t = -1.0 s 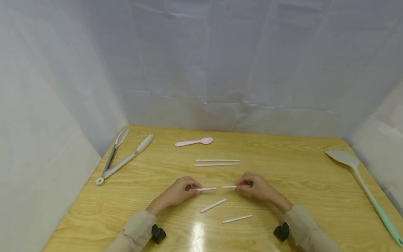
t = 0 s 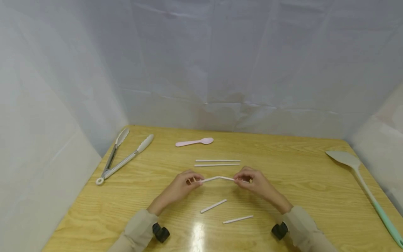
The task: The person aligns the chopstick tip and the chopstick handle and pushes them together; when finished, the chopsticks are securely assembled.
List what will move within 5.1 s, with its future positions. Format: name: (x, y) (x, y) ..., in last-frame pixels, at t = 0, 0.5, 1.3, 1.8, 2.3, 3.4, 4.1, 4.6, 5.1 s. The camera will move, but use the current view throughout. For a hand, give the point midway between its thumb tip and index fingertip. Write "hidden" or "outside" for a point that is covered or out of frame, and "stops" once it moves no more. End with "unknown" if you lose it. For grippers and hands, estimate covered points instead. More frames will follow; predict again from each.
pale pink chopstick handle: (205, 181) (204, 181) (206, 176) (206, 176) (207, 172) (209, 173) (206, 172) stops
pale pink chopstick tip: (233, 180) (233, 181) (233, 176) (233, 176) (235, 173) (234, 175) (233, 172) stops
left hand: (199, 180) (198, 180) (201, 176) (201, 175) (202, 172) (203, 172) (200, 171) (199, 169) (194, 169)
right hand: (229, 179) (228, 179) (226, 175) (226, 175) (227, 173) (225, 175) (228, 171) (232, 171) (232, 169)

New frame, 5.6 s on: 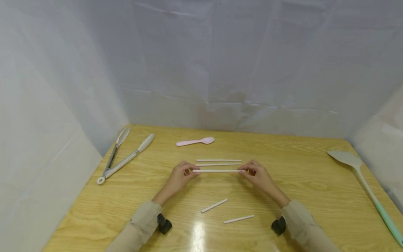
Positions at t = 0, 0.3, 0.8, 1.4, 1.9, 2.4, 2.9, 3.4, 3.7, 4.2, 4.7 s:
left hand: (195, 170) (196, 172) (197, 173) (197, 173) (197, 173) (197, 173) (201, 178) (208, 193) (210, 200) (210, 203) (211, 204)
right hand: (232, 170) (232, 172) (231, 172) (231, 173) (231, 173) (232, 170) (237, 168) (233, 193) (232, 208) (231, 215) (232, 216)

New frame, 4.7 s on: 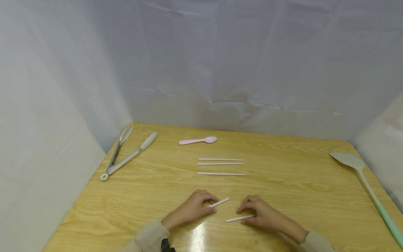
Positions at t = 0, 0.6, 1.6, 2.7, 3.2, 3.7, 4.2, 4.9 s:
pale pink chopstick handle: (217, 204) (217, 205) (219, 189) (216, 176) (213, 176) (214, 179) (214, 185) (214, 183)
pale pink chopstick tip: (240, 218) (239, 219) (244, 191) (245, 179) (243, 177) (244, 182) (243, 186) (243, 185)
left hand: (213, 203) (212, 203) (213, 187) (210, 176) (209, 175) (212, 178) (211, 184) (212, 182)
right hand: (233, 215) (234, 216) (238, 190) (241, 178) (239, 177) (236, 180) (233, 186) (233, 184)

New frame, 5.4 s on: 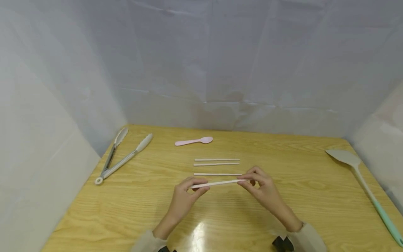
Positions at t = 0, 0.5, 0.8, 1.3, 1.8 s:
left hand: (204, 182) (199, 186) (196, 183) stops

